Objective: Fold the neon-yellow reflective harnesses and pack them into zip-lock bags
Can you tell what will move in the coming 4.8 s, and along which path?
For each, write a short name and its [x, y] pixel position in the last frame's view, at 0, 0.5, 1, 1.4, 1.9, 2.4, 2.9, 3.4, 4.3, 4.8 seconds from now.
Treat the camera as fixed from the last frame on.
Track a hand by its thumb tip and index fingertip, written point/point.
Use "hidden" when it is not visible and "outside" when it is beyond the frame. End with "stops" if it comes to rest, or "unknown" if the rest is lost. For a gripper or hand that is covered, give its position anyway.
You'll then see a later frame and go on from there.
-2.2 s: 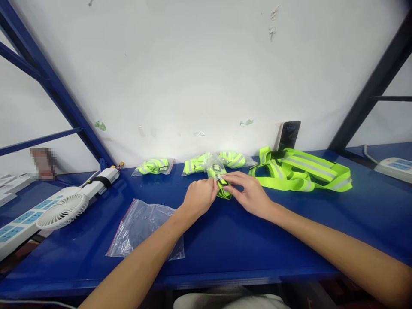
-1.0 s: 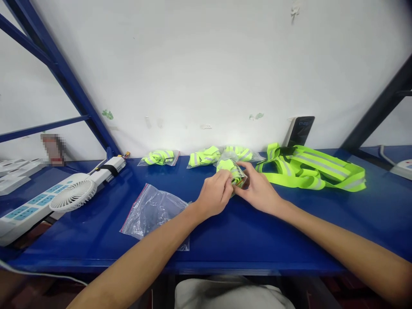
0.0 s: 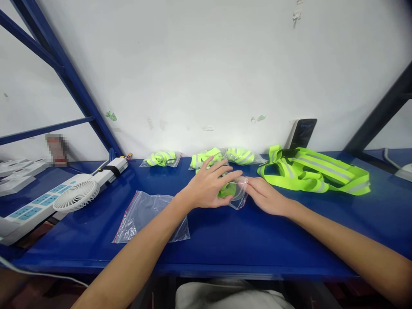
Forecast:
rolled neon-yellow reflective harness: [225, 183] [221, 171] [225, 174] [228, 185] [234, 217] [238, 225] [237, 225] [238, 228] stops
clear zip-lock bag: [232, 186] [225, 170] [227, 173] [229, 181] [234, 217] [237, 225] [236, 225] [237, 227] stops
left hand: [232, 195]/[240, 174] [227, 172]/[220, 163] [222, 170]/[222, 160] [221, 161]/[216, 167] [226, 172]/[224, 182] [232, 178]/[230, 182] [234, 180]/[230, 172] [231, 186]/[241, 186] [231, 189]/[226, 184] [234, 188]/[224, 179]
right hand: [239, 184]/[234, 190] [245, 180]/[243, 177] [248, 174]/[247, 175] [255, 166]/[257, 167] [241, 181]/[240, 188] [239, 190]/[237, 191] [239, 186]/[241, 187] [241, 184]/[241, 187] [238, 183]/[238, 181] [236, 186]/[236, 186]

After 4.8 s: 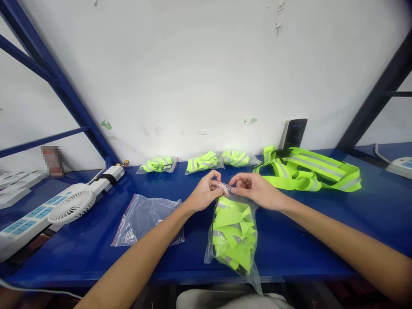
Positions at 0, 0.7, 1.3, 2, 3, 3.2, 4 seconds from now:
left hand: [229, 191]/[219, 182] [230, 185]/[222, 180] [230, 188]/[228, 180] [232, 186]/[228, 194] [230, 184]/[229, 190] [230, 184]/[229, 189] [234, 187]/[231, 192]
right hand: [230, 190]/[230, 189] [233, 188]/[229, 190] [233, 191]/[235, 197] stops

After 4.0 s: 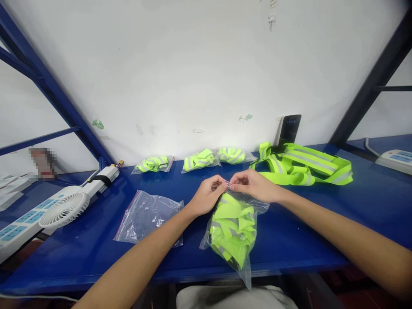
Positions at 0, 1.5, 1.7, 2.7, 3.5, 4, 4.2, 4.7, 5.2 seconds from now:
rolled neon-yellow reflective harness: [232, 228] [230, 230] [229, 224] [230, 235] [228, 226] [227, 226] [229, 226] [232, 229] [239, 234]
clear zip-lock bag: [232, 228] [229, 229] [228, 224] [230, 235] [229, 226] [228, 227] [230, 227] [233, 231] [240, 235]
left hand: [230, 184]/[227, 190] [228, 188]/[223, 191] [224, 183]/[217, 187] [226, 196]/[224, 196] [221, 190]/[218, 194] [222, 191]/[220, 194] [225, 192]/[220, 197] [229, 191]/[225, 197] [233, 188]/[227, 195]
right hand: [229, 188]/[231, 191] [229, 190]/[231, 194] [232, 185]/[233, 191] [227, 195]/[228, 200] [230, 190]/[230, 193] [227, 189]/[231, 196] [225, 191]/[228, 198] [228, 189]/[237, 196] [233, 185]/[245, 191]

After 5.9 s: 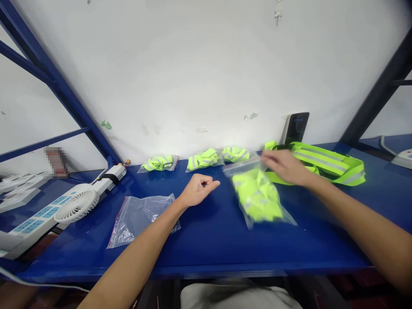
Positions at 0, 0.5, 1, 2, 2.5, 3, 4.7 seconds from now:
rolled neon-yellow reflective harness: [257, 194] [257, 160] [204, 143] [201, 149] stops
clear zip-lock bag: [257, 191] [259, 155] [207, 141] [202, 149] stops
neon-yellow reflective harness with black buckle: [314, 164] [314, 164] [314, 164] [296, 148] [219, 167] [227, 204] [194, 137]
left hand: [218, 180]/[204, 190] [235, 199]/[232, 199] [247, 235]/[254, 223] [201, 177]/[204, 179] [190, 163]/[192, 162] unknown
right hand: [265, 159]/[273, 167] [279, 137]/[283, 142] [220, 154]/[216, 154] [279, 106]/[277, 104] [227, 117]/[223, 115] [216, 163]/[212, 160] unknown

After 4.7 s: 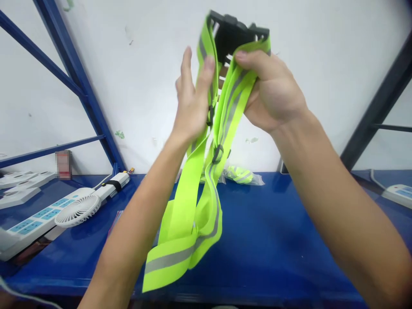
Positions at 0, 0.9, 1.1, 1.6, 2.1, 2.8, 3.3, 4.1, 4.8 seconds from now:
neon-yellow reflective harness with black buckle: [207, 159] [266, 146] [247, 156] [249, 172] [251, 162] [242, 183] [222, 192] [218, 185] [243, 182]
left hand: [208, 61]/[206, 49] [196, 197]/[186, 205] [170, 176]/[166, 173] [207, 203]/[210, 175] [220, 187]/[221, 189] [215, 163]/[211, 151] unknown

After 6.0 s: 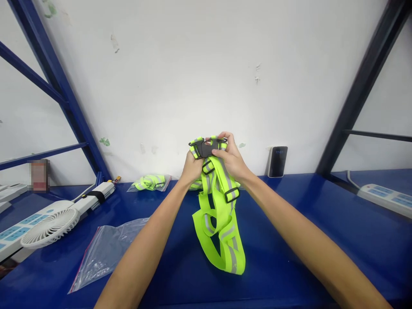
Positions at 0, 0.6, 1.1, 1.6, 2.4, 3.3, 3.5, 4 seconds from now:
neon-yellow reflective harness with black buckle: [219, 203] [220, 199] [221, 197] [223, 196] [216, 195] [217, 192] [215, 190] [220, 193]
left hand: [209, 152]/[211, 142] [214, 152]/[205, 137] [216, 158]/[215, 149] [227, 160]/[226, 154] [220, 164]/[217, 152] [223, 170]/[222, 150] [220, 167]/[219, 149] [231, 168]/[222, 146]
right hand: [214, 151]/[219, 137] [218, 147]/[217, 140] [228, 141]/[232, 133] [231, 140]/[236, 131] [218, 148]/[216, 132] [229, 150]/[220, 146] [230, 148]/[222, 142] [230, 152]/[219, 147]

